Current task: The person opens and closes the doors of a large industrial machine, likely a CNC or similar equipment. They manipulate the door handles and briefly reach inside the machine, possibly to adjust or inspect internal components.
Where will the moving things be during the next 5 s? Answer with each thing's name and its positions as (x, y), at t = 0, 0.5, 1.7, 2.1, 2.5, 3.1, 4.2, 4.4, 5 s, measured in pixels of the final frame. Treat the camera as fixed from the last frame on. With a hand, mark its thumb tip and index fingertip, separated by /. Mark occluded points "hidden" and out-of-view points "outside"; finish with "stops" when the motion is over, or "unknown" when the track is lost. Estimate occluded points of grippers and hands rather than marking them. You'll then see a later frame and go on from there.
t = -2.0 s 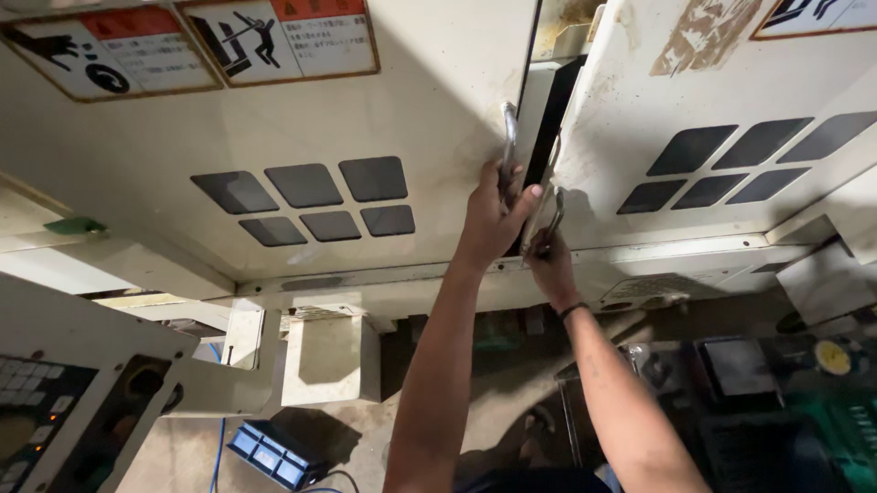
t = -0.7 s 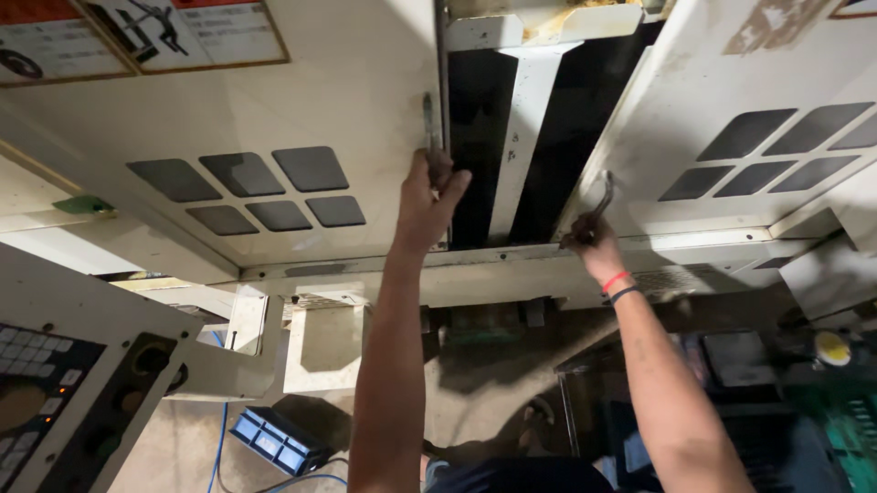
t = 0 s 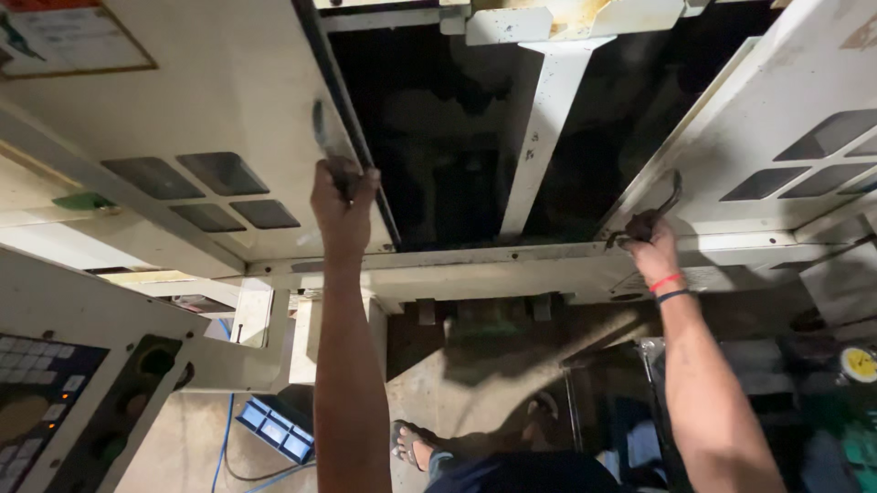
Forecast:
cream sliding machine door with warning labels: (158, 123) (167, 118) (351, 129) (350, 124) (355, 119) (353, 128) (346, 130) stops
cream sliding machine door with torn sticker residue: (815, 89) (796, 98) (716, 136) (720, 142) (731, 142) (716, 139) stops
left hand: (374, 172)/(355, 175) (380, 163)/(359, 174) (541, 197)/(524, 180) (539, 199)/(521, 181) (541, 198)/(523, 177) (533, 203)/(517, 188) stops
right hand: (622, 241)/(633, 225) (601, 238)/(624, 225) (512, 264)/(526, 260) (513, 266)/(522, 261) (517, 266)/(527, 259) (512, 269)/(522, 265) stops

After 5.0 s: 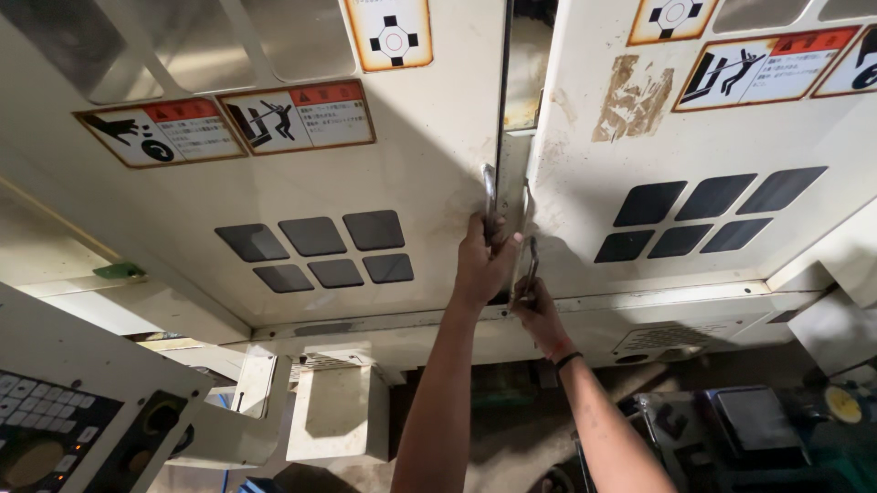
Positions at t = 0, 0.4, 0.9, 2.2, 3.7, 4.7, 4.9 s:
cream sliding machine door with warning labels: (336, 185) (337, 184) (333, 191) (144, 203) (253, 217) (322, 196) (321, 190)
cream sliding machine door with torn sticker residue: (685, 156) (689, 157) (691, 158) (777, 150) (678, 158) (665, 171) (670, 172)
left hand: (516, 236)/(499, 221) (518, 237)/(501, 222) (512, 243)/(497, 229) (276, 242)/(256, 248) (457, 252)/(437, 241) (506, 252)/(489, 232) (504, 250)/(485, 229)
right hand: (511, 304)/(516, 293) (512, 306)/(518, 291) (517, 305)/(523, 294) (662, 258)/(673, 244) (527, 310)/(536, 289) (492, 314)/(502, 299) (494, 315)/(501, 298)

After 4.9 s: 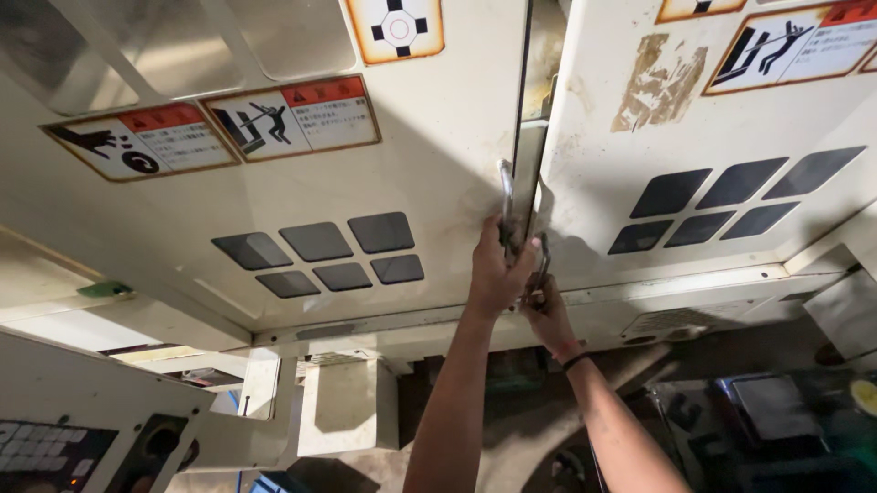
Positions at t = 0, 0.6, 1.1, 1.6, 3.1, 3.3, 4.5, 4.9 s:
cream sliding machine door with warning labels: (338, 189) (339, 193) (333, 191) (337, 194) (334, 194) (330, 195) (208, 240) (212, 235)
cream sliding machine door with torn sticker residue: (706, 144) (710, 146) (715, 145) (713, 143) (717, 145) (720, 144) (759, 101) (772, 105)
left hand: (535, 240)/(512, 218) (534, 245)/(511, 226) (531, 242)/(511, 220) (532, 245)/(512, 224) (538, 246)/(517, 224) (535, 246)/(512, 222) (430, 258)/(412, 251) (426, 254)/(408, 248)
right hand: (520, 304)/(527, 286) (525, 304)/(531, 288) (522, 304)/(527, 288) (527, 307)/(532, 286) (528, 311)/(531, 291) (532, 312)/(537, 290) (560, 292)/(568, 268) (568, 293)/(578, 267)

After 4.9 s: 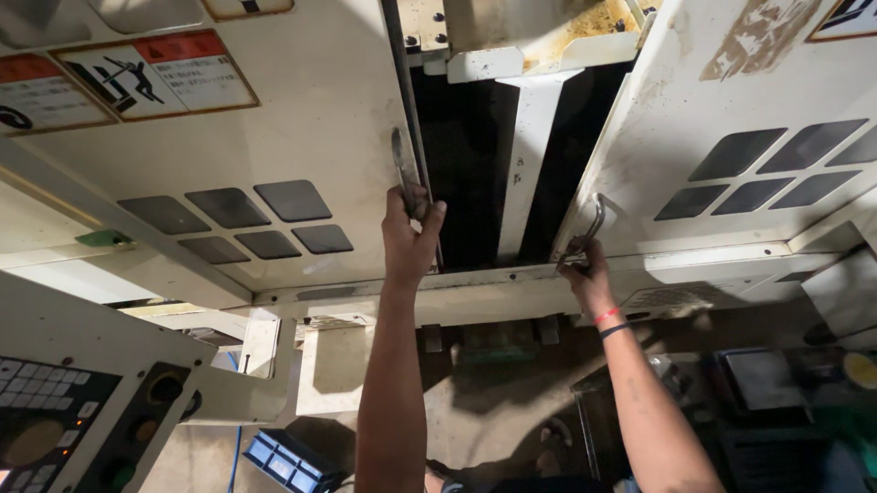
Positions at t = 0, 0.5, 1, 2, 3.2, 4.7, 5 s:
cream sliding machine door with warning labels: (236, 153) (234, 149) (236, 144) (229, 139) (233, 149) (208, 153) (203, 153)
cream sliding machine door with torn sticker residue: (774, 104) (771, 107) (777, 108) (778, 104) (766, 110) (776, 86) (787, 79)

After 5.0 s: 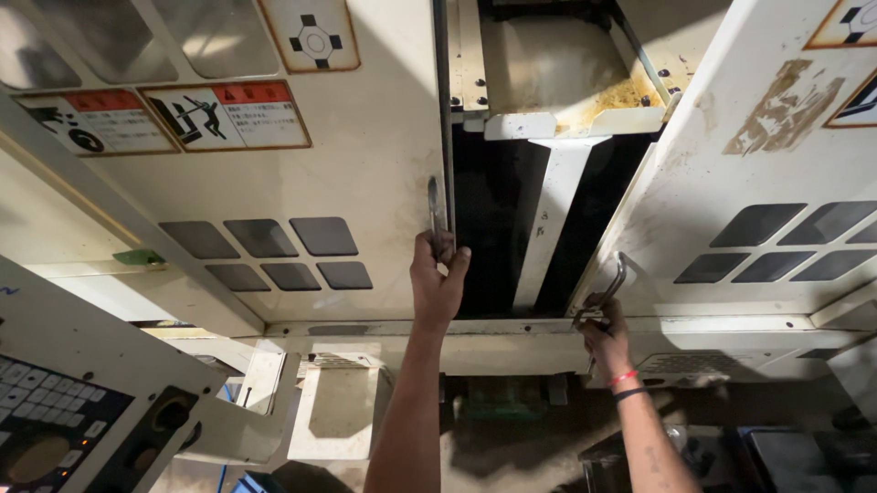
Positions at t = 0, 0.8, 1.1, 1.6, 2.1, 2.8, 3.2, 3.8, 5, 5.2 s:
cream sliding machine door with warning labels: (277, 189) (282, 185) (282, 187) (291, 193) (289, 196) (283, 203) (285, 207) (229, 196) (219, 171) (216, 171)
cream sliding machine door with torn sticker residue: (792, 177) (798, 176) (798, 179) (780, 196) (778, 201) (741, 199) (737, 200) (746, 195) (764, 248) (764, 248)
left hand: (467, 248)/(452, 239) (470, 247)/(454, 235) (470, 250)/(454, 239) (467, 255)/(450, 248) (471, 261)/(450, 252) (464, 264)/(447, 250) (465, 269)/(450, 252) (395, 261)/(380, 249) (293, 230)/(278, 233) (305, 226)/(290, 234)
right hand: (582, 327)/(590, 300) (584, 326)/(596, 299) (584, 328)/(594, 301) (578, 333)/(588, 312) (568, 337)/(585, 317) (561, 339)/(572, 316) (563, 343)/(572, 320) (606, 326)/(608, 310) (618, 368)/(624, 372) (552, 387)/(557, 389)

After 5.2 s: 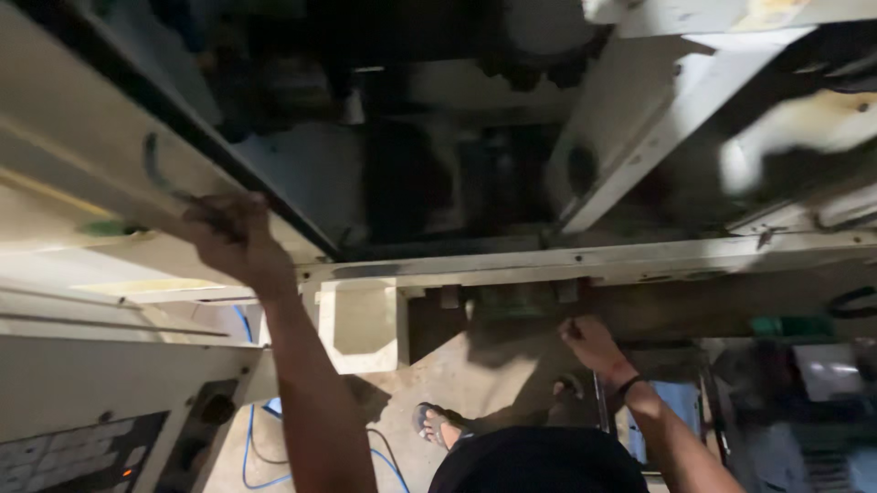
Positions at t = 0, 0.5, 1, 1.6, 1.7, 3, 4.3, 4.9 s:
cream sliding machine door with warning labels: (103, 137) (12, 109) outside outside outside outside outside outside
thin shiny metal rod: (367, 68) (367, 68) (367, 68) (400, 81) (393, 84) hidden (388, 54) hidden
left hand: (257, 196)/(237, 212) (212, 187)/(194, 207) (188, 220)/(163, 247) (173, 226)/(149, 250) (175, 227)/(147, 247) (223, 201)/(194, 209) (232, 211)/(209, 223) (210, 203)/(192, 200)
right hand: (563, 331)/(567, 331) (471, 245)/(466, 245) (374, 81)/(375, 77) (435, 50)/(413, 52) (430, 58)/(406, 55) (397, 65)/(401, 56) (411, 54)/(414, 49) (528, 277)/(531, 267)

